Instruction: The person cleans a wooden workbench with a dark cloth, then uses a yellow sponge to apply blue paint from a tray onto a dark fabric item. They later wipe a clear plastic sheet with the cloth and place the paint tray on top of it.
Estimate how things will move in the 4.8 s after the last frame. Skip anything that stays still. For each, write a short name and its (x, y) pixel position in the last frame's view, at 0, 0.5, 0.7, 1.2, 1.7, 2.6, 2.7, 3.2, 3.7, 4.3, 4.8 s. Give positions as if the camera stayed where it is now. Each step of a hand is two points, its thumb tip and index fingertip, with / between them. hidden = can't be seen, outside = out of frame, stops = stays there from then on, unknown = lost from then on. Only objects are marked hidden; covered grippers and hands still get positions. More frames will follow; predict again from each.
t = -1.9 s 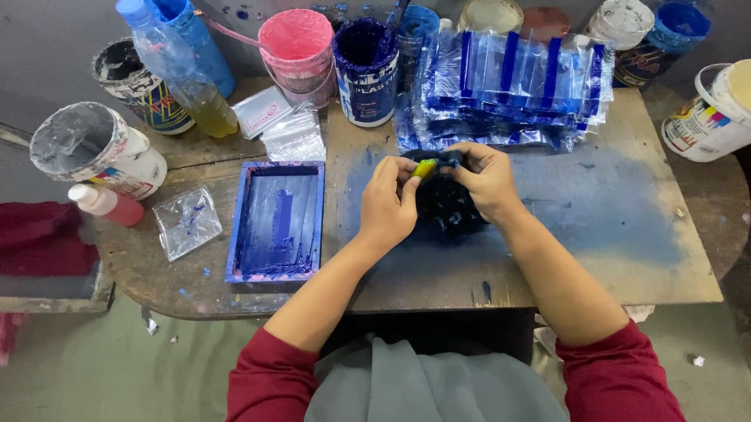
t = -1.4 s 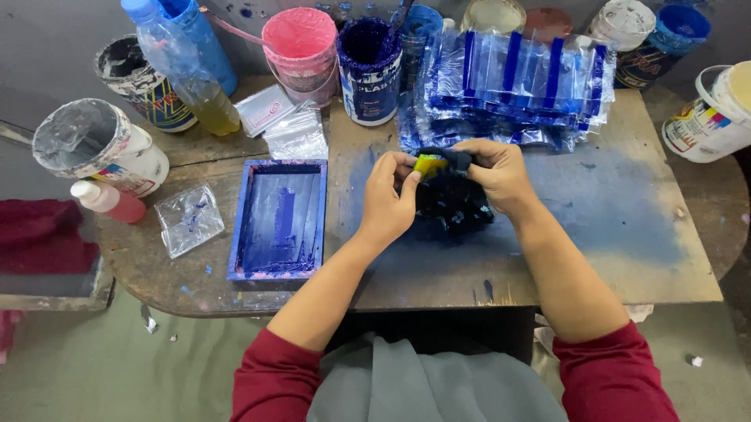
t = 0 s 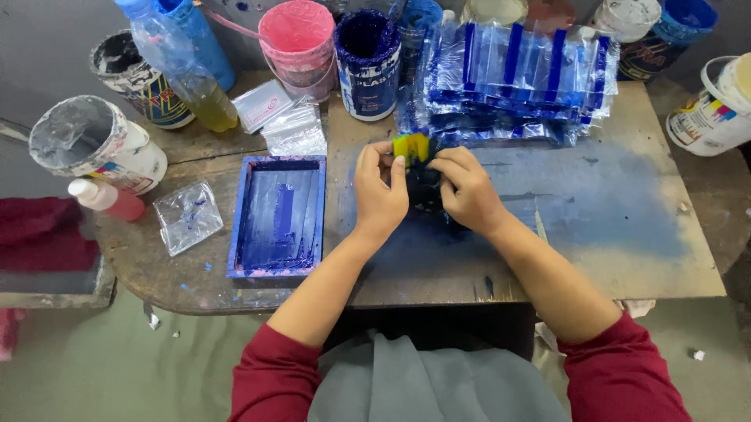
small yellow squeegee: (411, 147) (417, 151) (424, 157) (421, 157) (412, 146) (410, 148) (419, 152) (430, 154) (430, 160) (428, 153) (427, 152)
dark patterned cloth: (432, 190) (447, 194) (446, 193) (440, 194) (435, 188) (446, 195) (445, 191) (434, 189) (435, 189) (430, 193) (427, 194)
left hand: (394, 155)/(397, 150) (403, 160)/(405, 153) (419, 165)/(417, 160) (415, 167)/(412, 163) (397, 153)/(398, 148) (398, 157)/(396, 149) (407, 160)/(404, 152) (418, 171)/(416, 169) (422, 175)/(420, 176) (411, 166)/(412, 165) (412, 170)/(413, 164)
right hand: (445, 166)/(428, 165) (461, 155)/(461, 152) (461, 151)/(453, 147) (438, 159)/(434, 154) (423, 177)/(415, 176) (470, 164)/(459, 157) (467, 158)/(457, 148) (439, 163)/(425, 161) (436, 166)/(426, 165) (432, 172)/(423, 171) (429, 170)/(418, 165)

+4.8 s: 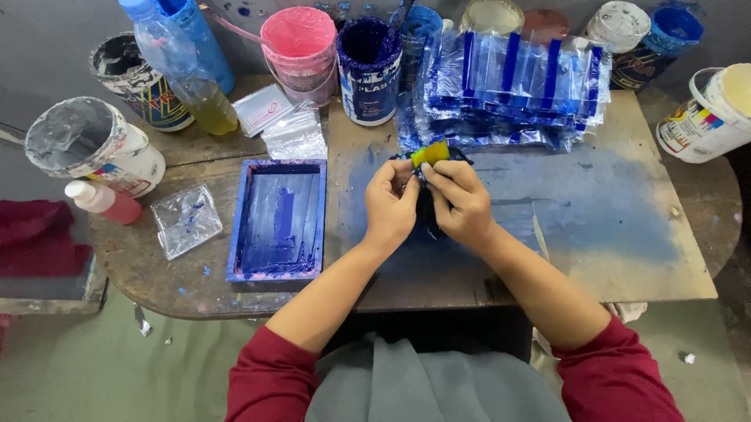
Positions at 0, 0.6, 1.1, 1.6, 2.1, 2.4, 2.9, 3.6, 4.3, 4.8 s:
small yellow squeegee: (429, 155) (426, 155) (424, 155) (430, 159) (435, 162) (431, 167) (425, 170) (410, 192) stops
dark patterned cloth: (429, 196) (427, 198) (427, 197) (450, 186) (445, 191) (444, 195) (445, 197) (427, 202) stops
left hand: (414, 173)/(415, 167) (412, 167)/(414, 163) (414, 167)/(414, 164) (414, 166)/(412, 176) (419, 167)/(425, 160) (411, 164)/(414, 153) (418, 169)/(410, 161) (402, 186)/(402, 177) (400, 188)/(396, 183) (400, 189)/(397, 183)
right hand: (432, 173)/(421, 168) (438, 180)/(427, 178) (429, 176)/(422, 171) (479, 145)/(476, 139) (464, 152)/(465, 144) (456, 164)/(460, 154) (449, 162)/(458, 155) (427, 184)/(416, 185) (429, 190)/(426, 201) (450, 200)/(438, 211)

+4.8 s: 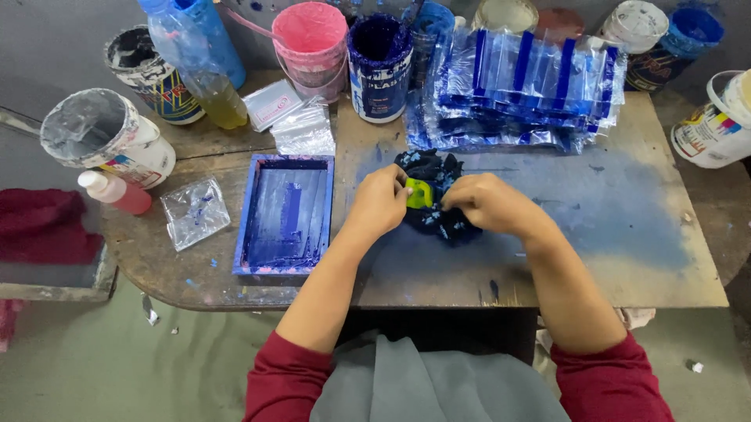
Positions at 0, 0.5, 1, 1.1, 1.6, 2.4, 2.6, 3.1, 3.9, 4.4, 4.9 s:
small yellow squeegee: (418, 193) (414, 181) (407, 172) (406, 171) (415, 181) (415, 184) (414, 186) (415, 183) (417, 190) stops
left hand: (408, 187)/(405, 181) (404, 178)/(400, 168) (395, 170)/(394, 161) (394, 168)/(392, 159) (411, 179)/(410, 172) (409, 185)/(414, 172) (406, 181)/(410, 171) (408, 186)/(410, 175) (409, 184)/(409, 176) stops
right hand: (458, 199)/(445, 210) (474, 173)/(465, 159) (464, 168)/(459, 158) (460, 171)/(455, 161) (432, 169)/(426, 170) (429, 175)/(421, 177) (427, 184)/(417, 185) (422, 197)/(415, 204) (435, 177)/(431, 182) (447, 179)/(441, 192) (442, 190)/(437, 204)

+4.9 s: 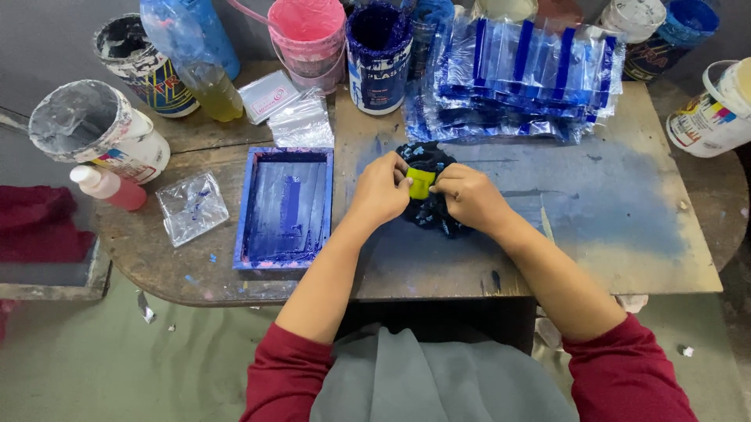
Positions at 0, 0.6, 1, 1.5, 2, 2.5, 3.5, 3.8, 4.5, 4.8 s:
small yellow squeegee: (420, 183) (418, 181) (407, 161) (409, 155) (416, 159) (424, 164) (424, 158) (421, 156) (417, 151) (416, 151)
left hand: (410, 176)/(405, 170) (406, 174)/(404, 168) (393, 160)/(391, 152) (398, 157)/(392, 147) (403, 162)/(401, 153) (412, 162)/(409, 154) (413, 158)/(409, 147) (408, 157)/(405, 145) (399, 151)/(398, 143) (401, 153)/(401, 148)
right hand: (442, 180)/(437, 194) (438, 186)/(438, 202) (456, 180)/(443, 180) (464, 160)/(455, 154) (462, 149)/(457, 145) (450, 154)/(440, 147) (441, 158)/(431, 147) (444, 155)/(432, 147) (442, 160)/(431, 158) (448, 167)/(429, 165)

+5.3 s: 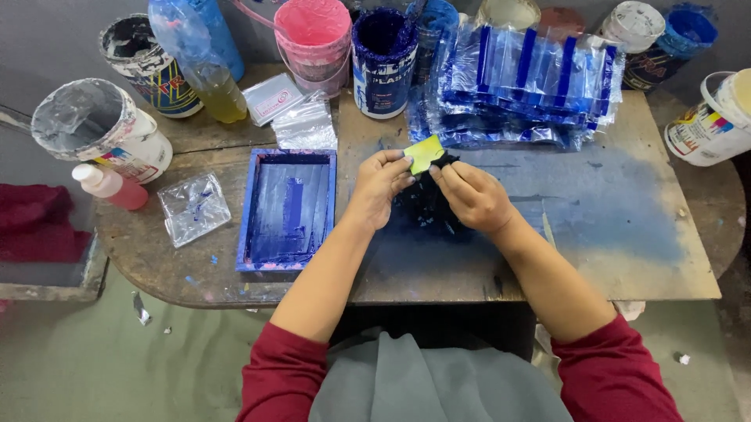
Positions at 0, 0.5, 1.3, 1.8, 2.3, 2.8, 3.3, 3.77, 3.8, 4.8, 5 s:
small yellow squeegee: (424, 155) (407, 145) (422, 151) (436, 157) (431, 153) (425, 162) (427, 168) (421, 167) (421, 167) (417, 141) (417, 146)
dark patterned cloth: (432, 200) (438, 194) (444, 195) (443, 194) (436, 195) (446, 191) (439, 196) (435, 195) (435, 195) (436, 186) (452, 182)
left hand: (411, 158)/(408, 155) (394, 152)/(387, 145) (409, 155)/(402, 150) (430, 173)/(422, 169) (422, 168)/(416, 165) (419, 166)/(420, 158) (417, 171)/(420, 164) (412, 168)/(415, 161) (412, 168)/(415, 161) (404, 152)/(397, 143) (402, 153)/(399, 139)
right hand: (442, 172)/(433, 173) (471, 157)/(455, 156) (454, 160)/(453, 160) (454, 150)/(451, 147) (440, 170)/(433, 163) (464, 159)/(459, 154) (446, 166)/(441, 165) (438, 165)/(433, 162) (436, 165)/(431, 162) (447, 167)/(442, 166) (486, 147)/(482, 141)

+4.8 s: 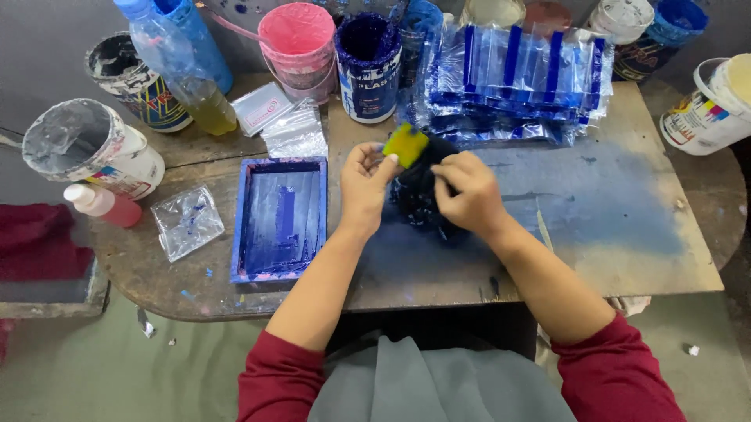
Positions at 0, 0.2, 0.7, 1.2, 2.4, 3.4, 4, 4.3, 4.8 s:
small yellow squeegee: (405, 145) (405, 150) (425, 166) (416, 162) (421, 165) (410, 150) (413, 152) (424, 160) (416, 152)
dark patterned cloth: (426, 190) (441, 185) (440, 190) (437, 195) (437, 197) (433, 194) (430, 200) stops
left hand: (392, 157)/(385, 148) (391, 158)/(387, 144) (420, 172)/(416, 156) (409, 163)/(404, 154) (418, 170)/(411, 166) (399, 155)/(399, 157) (406, 156)/(407, 159) (416, 163)/(417, 166) (411, 162)/(403, 162)
right hand: (437, 170)/(431, 170) (473, 149)/(469, 142) (454, 153)/(452, 148) (449, 157)/(442, 157) (449, 156)/(436, 158) (452, 152)/(450, 154) (437, 168)/(433, 174) (452, 156)/(448, 159) (446, 161)/(438, 168)

